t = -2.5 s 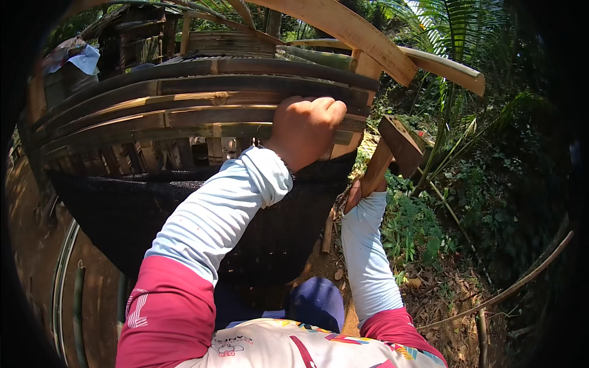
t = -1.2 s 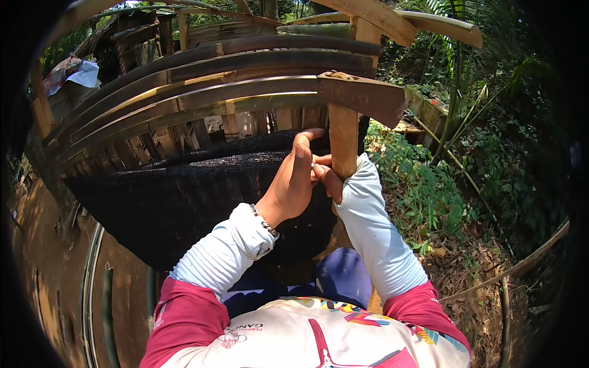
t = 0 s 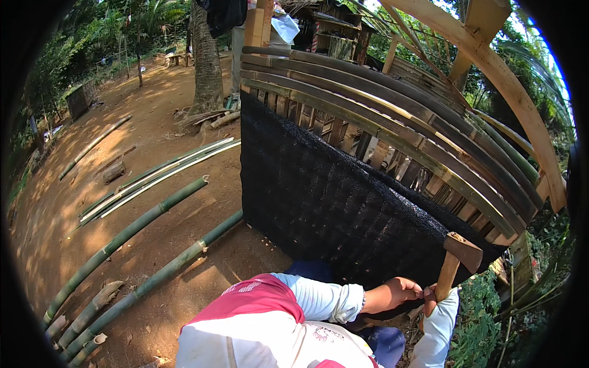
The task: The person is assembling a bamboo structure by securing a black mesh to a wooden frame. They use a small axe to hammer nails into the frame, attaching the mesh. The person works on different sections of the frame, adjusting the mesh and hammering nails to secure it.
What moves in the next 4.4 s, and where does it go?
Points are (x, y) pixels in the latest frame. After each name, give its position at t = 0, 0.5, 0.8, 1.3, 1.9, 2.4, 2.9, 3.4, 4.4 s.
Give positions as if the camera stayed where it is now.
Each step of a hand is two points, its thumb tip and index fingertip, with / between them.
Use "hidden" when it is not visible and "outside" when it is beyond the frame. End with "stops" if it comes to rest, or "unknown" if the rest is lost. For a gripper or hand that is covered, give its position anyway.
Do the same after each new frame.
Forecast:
small axe with wooden handle: (453, 262) (433, 278) (440, 272) (547, 203) (530, 171) (530, 169) (546, 190) (550, 203) (551, 199)
small metal nail: hidden hidden (404, 294) (418, 298) (414, 286) (416, 287) (421, 290) (426, 292) (504, 228)
left hand: (420, 295)/(423, 298) (413, 310)/(414, 308) (407, 303)/(409, 302) (417, 298)/(418, 296) (413, 288)/(413, 286) (416, 288)/(416, 285) (420, 291)/(420, 289) (426, 293)/(426, 292) (498, 228)/(505, 224)
right hand: (427, 289)/(433, 290) (417, 308)/(422, 305) (431, 294)/(435, 294) (519, 223)/(531, 216) (514, 202)/(527, 191) (515, 199)/(528, 188) (522, 207)/(531, 205) (522, 208)/(533, 204) (518, 205)/(528, 200)

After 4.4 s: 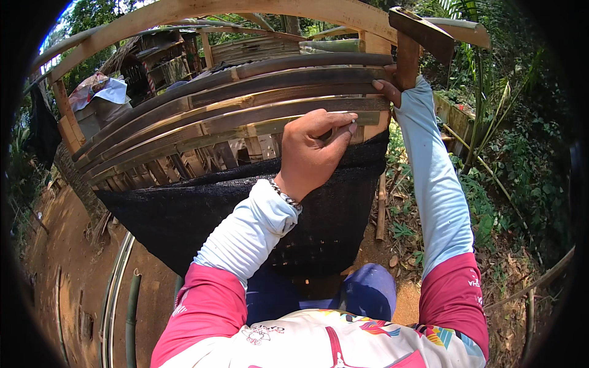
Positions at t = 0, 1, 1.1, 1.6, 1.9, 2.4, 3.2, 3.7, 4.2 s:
small axe with wooden handle: (410, 48) (404, 47) (396, 44) (347, 50) (362, 42) (399, 80) (372, 37) (379, 39) (384, 40)
small metal nail: (355, 122) (361, 68) (364, 67) stops
left hand: (348, 128)/(352, 117) (372, 82)/(383, 75) (370, 81)/(382, 74) (367, 80)/(372, 77) (372, 81)/(375, 78) (369, 79)/(371, 79) (368, 78)/(372, 78) (367, 77)/(369, 75) (370, 81)/(372, 79)
right hand: (372, 83)/(384, 70) (380, 84)/(382, 83) (375, 83)/(377, 84) (359, 89)/(361, 90) (369, 83)/(366, 81) (382, 116)/(390, 113) (361, 76)/(374, 80) stops

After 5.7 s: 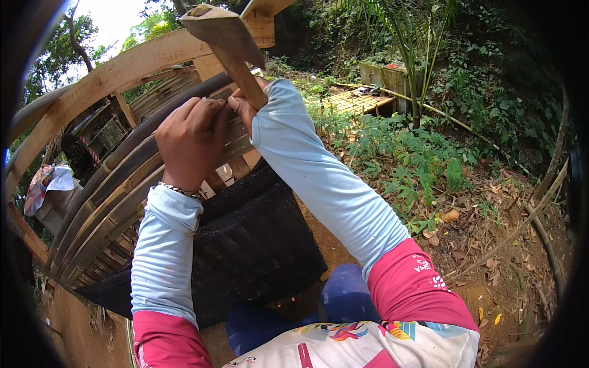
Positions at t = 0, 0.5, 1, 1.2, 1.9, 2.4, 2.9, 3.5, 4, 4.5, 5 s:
small axe with wooden handle: (232, 57) (221, 56) (288, 54) (291, 117) (265, 120) (291, 118) (283, 115) (279, 114) (292, 96) (293, 111) (286, 130)
left hand: (224, 108)/(218, 107) (224, 106)/(218, 101) (222, 102)/(220, 100) (223, 101)/(219, 100) (224, 100)/(222, 101) (224, 102)/(222, 98) (224, 104)/(223, 102) (224, 104)/(222, 101) (223, 103)/(222, 98) (214, 115)/(205, 100) (214, 116)/(203, 103)
right hand: (234, 98)/(237, 104) (227, 97)/(232, 98) (264, 108)/(281, 98) (287, 163)/(301, 152) (277, 165)/(284, 130) (281, 160)/(288, 128) (285, 160)/(286, 130) (292, 158)/(293, 130) (286, 145)/(296, 122) (284, 161)/(297, 135) (281, 176)/(290, 150)

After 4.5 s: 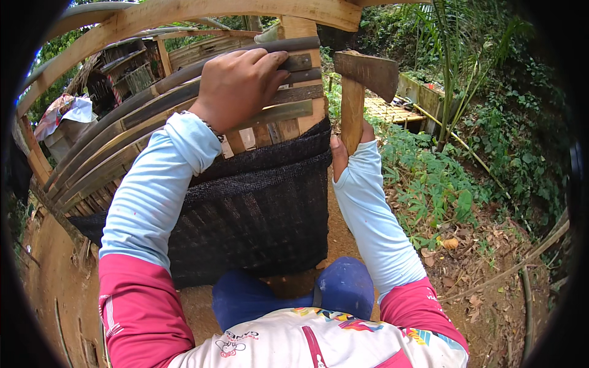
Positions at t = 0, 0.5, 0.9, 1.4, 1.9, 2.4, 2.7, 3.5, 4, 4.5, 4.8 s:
small axe with wooden handle: (355, 94) (344, 109) (368, 107) (373, 133) (362, 135) (363, 102) (409, 122) (435, 121) (343, 95) (400, 95) (359, 99)
right hand: (335, 136)/(352, 116) (328, 149)/(343, 128) (336, 152)/(350, 130) (336, 169)/(352, 148) (332, 175)/(348, 153) (331, 142)/(351, 118) (338, 144)/(355, 125) (354, 138)/(367, 124) (332, 145)/(340, 120) (347, 143)/(357, 139) (351, 148)/(363, 128)

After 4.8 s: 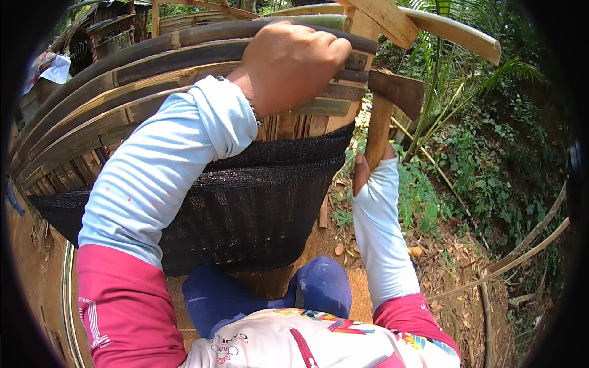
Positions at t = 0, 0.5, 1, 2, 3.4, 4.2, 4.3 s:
small axe with wooden handle: (384, 109) (389, 104) (466, 168) (360, 97) (277, 187) (296, 220) (295, 223)
left hand: (334, 62)/(331, 52) (328, 61)/(326, 49) (322, 62)/(320, 50) (327, 65)/(324, 51) (263, 219)/(267, 210) (280, 265)/(279, 264) (278, 266)/(277, 265)
right hand: (366, 154)/(381, 137) (360, 144)/(373, 131) (380, 147)/(398, 130) (341, 140)/(350, 125) (252, 226)/(257, 221) (275, 258)/(281, 262) (273, 260)/(280, 263)

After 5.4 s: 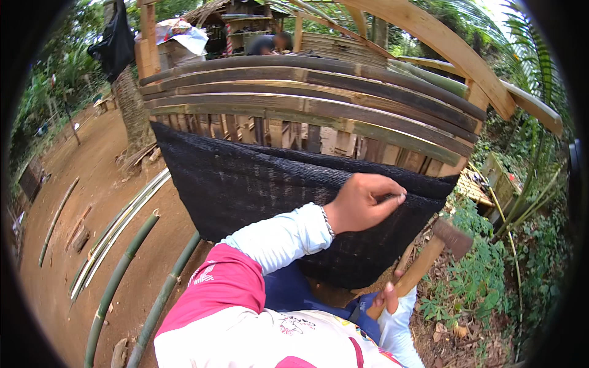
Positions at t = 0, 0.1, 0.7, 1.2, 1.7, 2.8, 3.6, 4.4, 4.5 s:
small axe with wooden handle: (431, 253) (455, 220) (506, 94) (501, 89) (498, 89) (482, 91) (492, 97) (519, 119) (522, 137)
small metal nail: (404, 195) (402, 170) (421, 44) hidden hidden hidden hidden hidden hidden
left hand: (398, 198)/(399, 194) (395, 173)/(397, 169) (415, 57)/(409, 55) (413, 59)/(407, 58) (422, 67)/(419, 64) (461, 111)/(462, 105) (462, 110)/(463, 107) (469, 111)/(464, 109) (468, 110)/(464, 110)
right hand: (390, 283)/(397, 271) (410, 251)/(416, 246) (468, 119)/(475, 116) (467, 113)/(473, 110) (469, 117)/(476, 118) (463, 118)/(463, 111) (467, 108)/(466, 111) (476, 135)/(475, 133) (473, 146)/(473, 144)

